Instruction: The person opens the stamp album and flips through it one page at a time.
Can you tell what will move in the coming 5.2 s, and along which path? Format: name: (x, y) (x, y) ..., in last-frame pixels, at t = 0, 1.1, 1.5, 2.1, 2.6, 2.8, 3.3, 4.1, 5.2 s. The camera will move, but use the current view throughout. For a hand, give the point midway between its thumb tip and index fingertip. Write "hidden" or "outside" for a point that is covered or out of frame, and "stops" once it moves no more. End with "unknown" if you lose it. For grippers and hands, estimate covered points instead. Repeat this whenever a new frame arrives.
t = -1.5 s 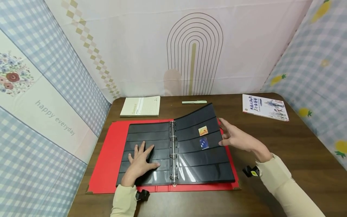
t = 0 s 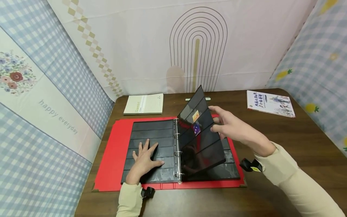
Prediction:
black album page with orange and dark blue stamps: (197, 136) (183, 136) (178, 139) (170, 140) (158, 139) (154, 140) (151, 143) (150, 146) (152, 150)
left hand: (162, 152) (160, 150) (160, 130) (167, 114) (148, 120) (143, 123) (132, 130) (127, 139) (134, 149)
right hand: (210, 116) (181, 112) (174, 115) (170, 115) (180, 116) (187, 115) (198, 115) (206, 117) unknown

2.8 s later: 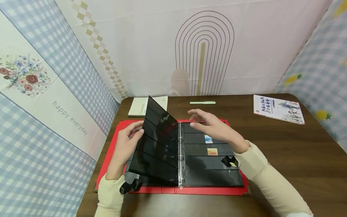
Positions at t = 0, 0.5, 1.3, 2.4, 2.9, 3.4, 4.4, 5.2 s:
black album page with orange and dark blue stamps: (156, 143) (154, 147) (152, 149) (155, 153) stops
left hand: (146, 125) (135, 133) (130, 141) (137, 152) (139, 154) (141, 154) (160, 160) unknown
right hand: (190, 119) (202, 119) (210, 121) unknown

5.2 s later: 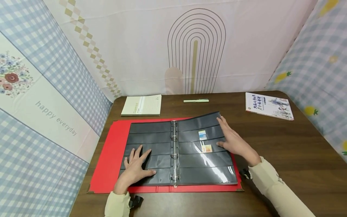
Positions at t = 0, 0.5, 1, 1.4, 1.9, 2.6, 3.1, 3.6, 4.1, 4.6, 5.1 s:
black album page with light blue and orange stamps: (204, 148) (203, 147) (202, 145) (202, 142) (198, 140) (190, 138) (183, 138) (176, 139) (174, 140) (170, 140) (163, 140)
right hand: (219, 130) (225, 131) (224, 132) (220, 127) (212, 121) (195, 113) (183, 112) (175, 114) (174, 113) (169, 115) (172, 121)

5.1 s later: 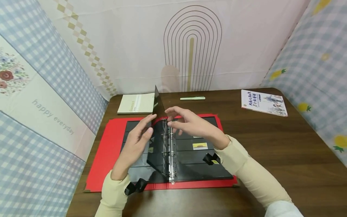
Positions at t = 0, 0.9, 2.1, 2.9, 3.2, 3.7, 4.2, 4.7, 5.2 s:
black album page with light blue and orange stamps: (159, 137) (146, 141) (144, 148) stops
left hand: (156, 122) (130, 130) (122, 146) (127, 150) (129, 152) (130, 153) (135, 149) (158, 153) (159, 155)
right hand: (168, 118) (181, 125) (199, 127) (206, 127) (208, 129) (209, 133) stops

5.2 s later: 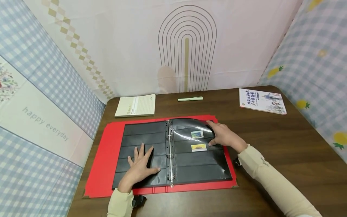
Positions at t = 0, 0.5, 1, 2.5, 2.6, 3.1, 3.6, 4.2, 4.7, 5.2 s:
black album page with green and yellow stamps: (199, 149) (199, 149) (198, 148) (198, 146) (199, 145) (198, 143) (196, 140) (195, 137) (190, 135) (186, 134)
right hand: (208, 132) (210, 128) (213, 124) (220, 130) (219, 130) (217, 125) (215, 120) (211, 115) (202, 110) (194, 107)

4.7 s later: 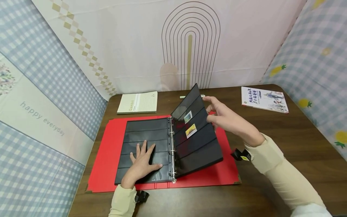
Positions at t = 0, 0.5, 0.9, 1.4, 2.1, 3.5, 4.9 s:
black album page with green and yellow stamps: (194, 132) (189, 131) (185, 131) (179, 133) (174, 137) (152, 136) (142, 145)
right hand: (205, 108) (197, 105) (189, 103) (179, 102) (169, 104) (174, 108) (194, 108)

